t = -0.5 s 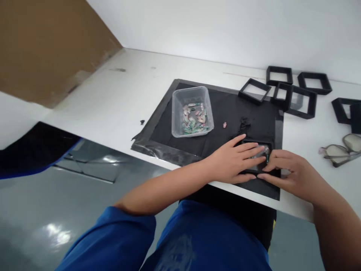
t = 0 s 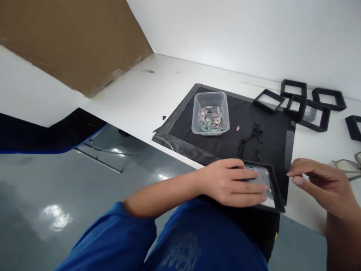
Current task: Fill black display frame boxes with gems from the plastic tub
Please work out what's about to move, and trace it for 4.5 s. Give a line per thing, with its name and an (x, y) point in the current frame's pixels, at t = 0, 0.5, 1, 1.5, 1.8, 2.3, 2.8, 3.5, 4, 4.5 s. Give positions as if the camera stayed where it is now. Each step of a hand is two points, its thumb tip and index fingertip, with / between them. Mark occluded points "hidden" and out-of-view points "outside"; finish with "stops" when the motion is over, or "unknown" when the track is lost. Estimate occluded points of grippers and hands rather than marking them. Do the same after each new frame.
black display box with gems: (261, 184) (137, 99) (154, 88) stops
empty black display frame box: (314, 116) (314, 116) (314, 116) (314, 116) (314, 116) (314, 116) (313, 114) (302, 145) (296, 136) (298, 135)
left hand: (256, 201)/(261, 200) (137, 98)/(136, 100) (160, 117)/(161, 107) (175, 120)/(178, 118) (177, 131)/(181, 119) (230, 164)/(233, 160) (293, 157)/(301, 155) (291, 178)/(306, 124) (275, 139)/(266, 144) (288, 138)/(271, 147)
right hand: (288, 179)/(289, 179) (286, 166)/(287, 166) (284, 162)/(287, 162) (283, 159)/(283, 162) (275, 159)/(271, 158) (277, 157)/(273, 152) (305, 126)/(298, 124) (307, 144)/(298, 148) (322, 127)/(299, 127) (305, 140)/(299, 143)

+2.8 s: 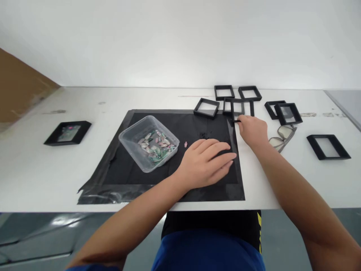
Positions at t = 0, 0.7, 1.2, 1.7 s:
empty black display frame box: (243, 110) (220, 155) (218, 146) (216, 147)
left hand: (230, 160)/(234, 157) (230, 183)/(223, 131) (210, 149)/(203, 159) (215, 148)/(205, 162)
right hand: (241, 121)/(237, 120) (223, 153)/(227, 154) (231, 132)/(221, 134) (222, 149)/(222, 151)

